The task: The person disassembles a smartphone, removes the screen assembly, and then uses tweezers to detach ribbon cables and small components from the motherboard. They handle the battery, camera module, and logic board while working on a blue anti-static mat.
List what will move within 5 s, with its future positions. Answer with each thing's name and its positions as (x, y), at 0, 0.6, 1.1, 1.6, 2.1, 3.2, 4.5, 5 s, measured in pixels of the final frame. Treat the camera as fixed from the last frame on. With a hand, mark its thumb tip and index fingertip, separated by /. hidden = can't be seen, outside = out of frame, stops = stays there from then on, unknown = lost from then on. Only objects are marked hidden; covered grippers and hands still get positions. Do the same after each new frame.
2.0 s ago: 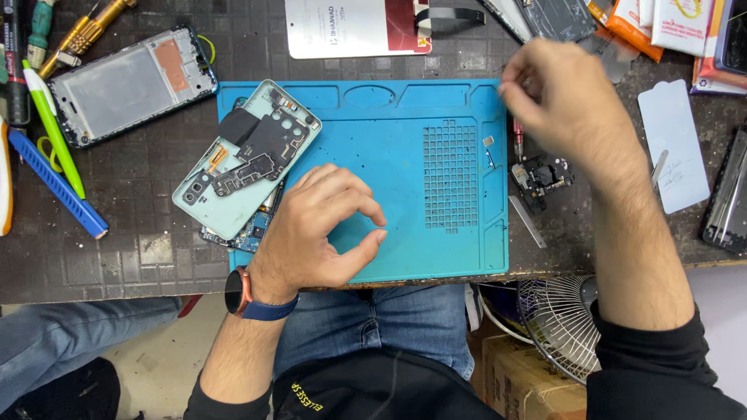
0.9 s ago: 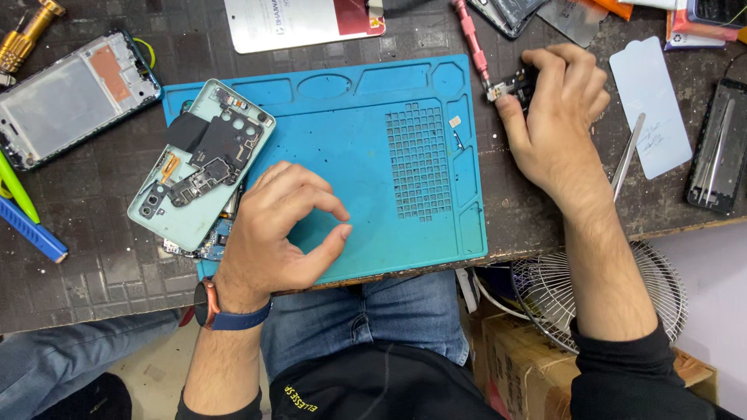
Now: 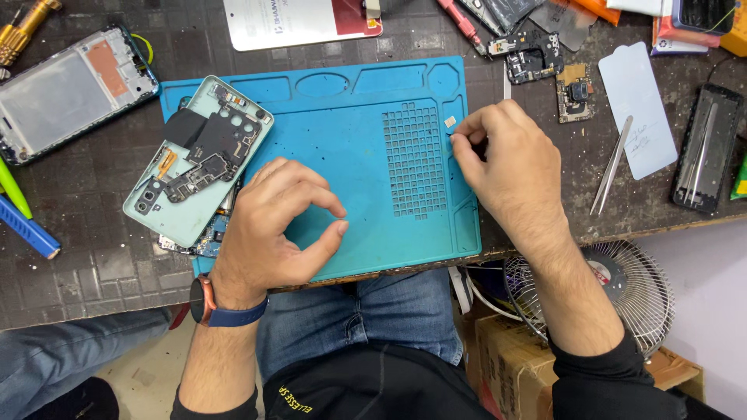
mint green phone back cover with black inserts: (198, 161) (198, 161) (198, 161) (198, 161) (198, 161) (198, 161) (283, 179) (350, 206)
small circuit board with camera module: (574, 93) (574, 93) (574, 93) (578, 92) (582, 91) (584, 82) stops
left hand: (339, 222)/(331, 213) (340, 223)/(330, 217) (338, 223)/(330, 217) (340, 224)/(332, 216) (340, 223)/(332, 215) (312, 226)/(266, 180) (291, 228)/(247, 136) (335, 242)/(352, 155)
right hand: (458, 140)/(468, 138) (457, 131)/(461, 114) (460, 132)/(465, 114) (510, 3)/outside (564, 114)/(610, 85) (442, 194)/(473, 157) (454, 193)/(476, 173) (432, 206)/(474, 165)

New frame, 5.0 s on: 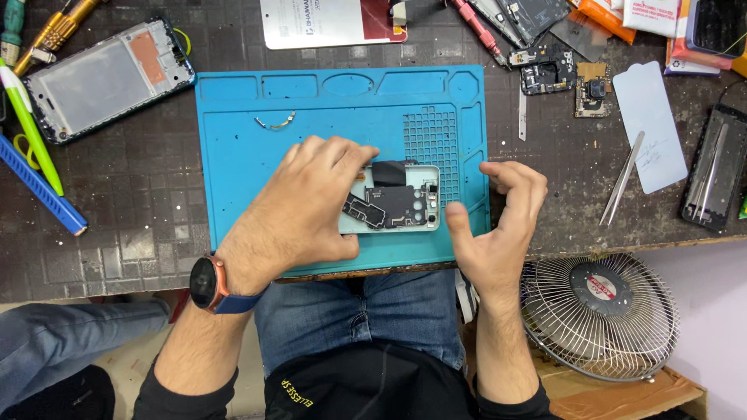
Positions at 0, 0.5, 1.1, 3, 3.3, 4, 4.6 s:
mint green phone back cover with black inserts: (364, 198) (362, 192) (311, 203) (307, 142) (292, 110) (282, 107) (285, 105)
phone body with exposed battery and motherboard: (234, 216) (234, 216) (234, 216) (234, 216) (234, 216) (358, 194) (364, 197)
left hand: (347, 232)/(369, 149) (344, 229)/(359, 139) (299, 249)/(291, 160) (296, 186)/(286, 99) (290, 154)/(272, 72) (286, 154)/(262, 66) (287, 152)/(263, 63)
right hand: (443, 203)/(485, 167) (426, 238)/(476, 152) (473, 175)/(486, 154) unknown

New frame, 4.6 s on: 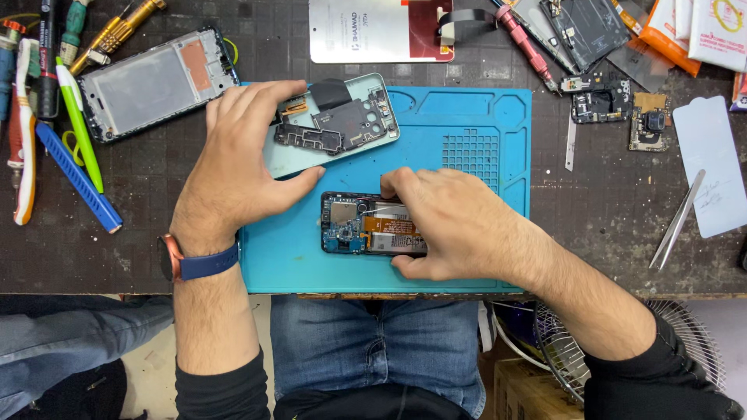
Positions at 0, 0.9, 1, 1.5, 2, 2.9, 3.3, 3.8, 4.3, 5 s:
mint green phone back cover with black inserts: (319, 128) (338, 155) (342, 154) (345, 155) (344, 158) (344, 158) (346, 158) stops
phone body with exposed battery and motherboard: (390, 225) (474, 193) (448, 220) (416, 242) (410, 239) (413, 235) stops
left hand: (316, 173)/(301, 87) (333, 209)/(335, 123) (336, 208)/(338, 122) (337, 207)/(339, 125) (337, 208)/(338, 131) (336, 206)/(337, 134) (336, 205)/(338, 138) (371, 225)/(375, 192) (388, 245)/(402, 224) (386, 236)/(402, 216)
right hand: (399, 263)/(391, 188) (478, 240)/(454, 149) (463, 259)/(428, 176) (431, 278)/(397, 206) (426, 276)/(398, 205) (431, 230)/(427, 194) (442, 209)/(441, 196) (439, 207)/(443, 198) (433, 207)/(439, 197) (433, 206)/(436, 195)

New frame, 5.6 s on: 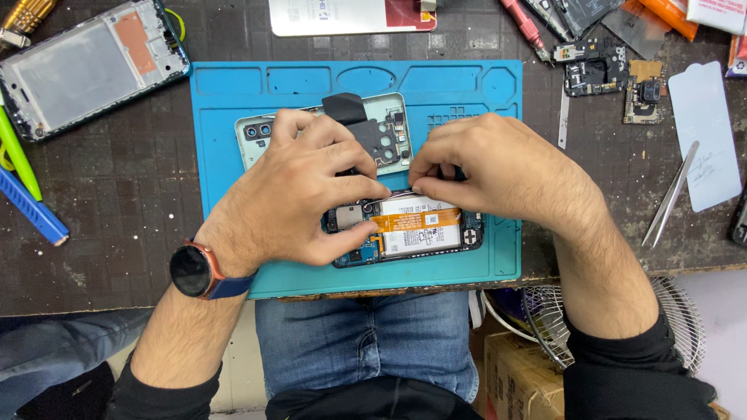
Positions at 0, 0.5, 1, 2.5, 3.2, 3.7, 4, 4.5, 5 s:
phone body with exposed battery and motherboard: (405, 225) (405, 225) (405, 225) (416, 214) (420, 196) (408, 184) stops
left hand: (370, 229)/(377, 198) (320, 204)/(353, 177) (311, 200)/(339, 171) (343, 183)/(315, 134) (448, 181)/(467, 155) (437, 174)/(453, 152) (443, 196)/(449, 183) stops
right hand: (421, 189)/(418, 177) (406, 192)/(413, 182) (391, 193)/(393, 182) (415, 263)/(436, 182) (390, 248)/(448, 195) (479, 182)/(505, 165) (460, 186)/(483, 176) (455, 189)/(478, 191) (451, 187)/(472, 194)

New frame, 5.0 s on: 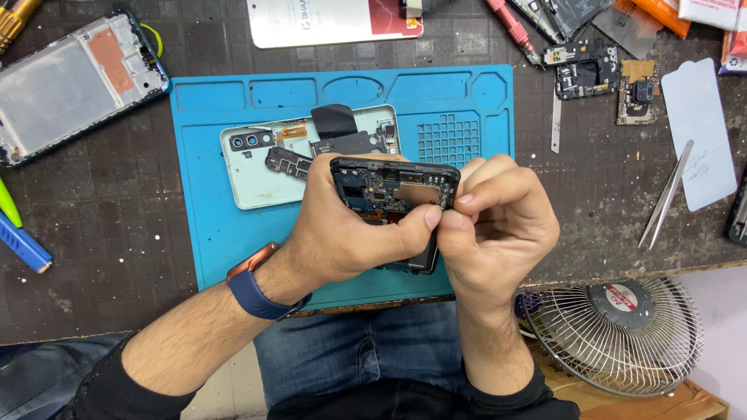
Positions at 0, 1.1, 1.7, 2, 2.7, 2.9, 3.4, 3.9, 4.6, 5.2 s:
left hand: (433, 218)/(437, 205) (434, 225)/(443, 206) (435, 221)/(443, 197) (435, 216)/(441, 197) (437, 216)/(441, 196) (437, 217)/(438, 200) (436, 217)/(440, 194) (434, 216)/(437, 192) (436, 221)/(443, 197) (431, 215)/(437, 186)
right hand: (443, 209)/(466, 215) (460, 212)/(469, 212) (457, 206)/(469, 208) (461, 201)/(467, 201) (464, 198)/(470, 198) (461, 197)/(468, 197) (457, 199)/(466, 200) (459, 199)/(464, 198) (461, 204)/(467, 204) (471, 189)/(472, 186)

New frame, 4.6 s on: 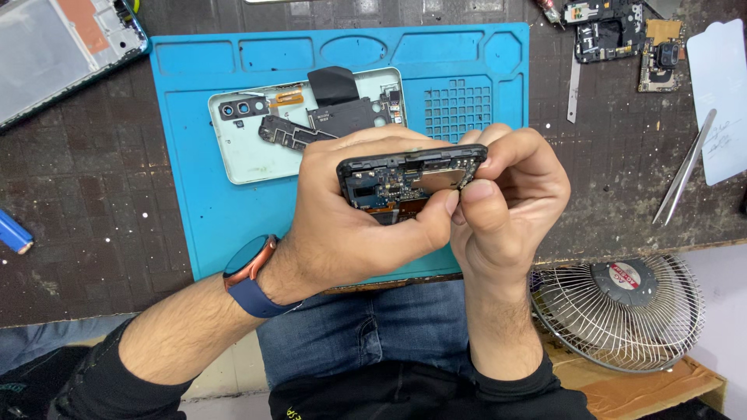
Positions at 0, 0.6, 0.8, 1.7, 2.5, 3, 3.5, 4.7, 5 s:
left hand: (448, 203)/(456, 177) (442, 196)/(450, 164) (450, 201)/(460, 161) (449, 211)/(467, 175) (449, 212)/(459, 188) (443, 214)/(448, 196) (442, 214)/(446, 192) (429, 206)/(445, 179) (430, 202)/(444, 178)
right hand: (476, 184)/(481, 184) (488, 168)/(486, 165) (489, 175)/(492, 169) (481, 199)/(495, 181) (477, 204)/(491, 185) (476, 201)/(490, 187) (471, 201)/(488, 187) (459, 192)/(482, 189) (457, 188)/(480, 192)

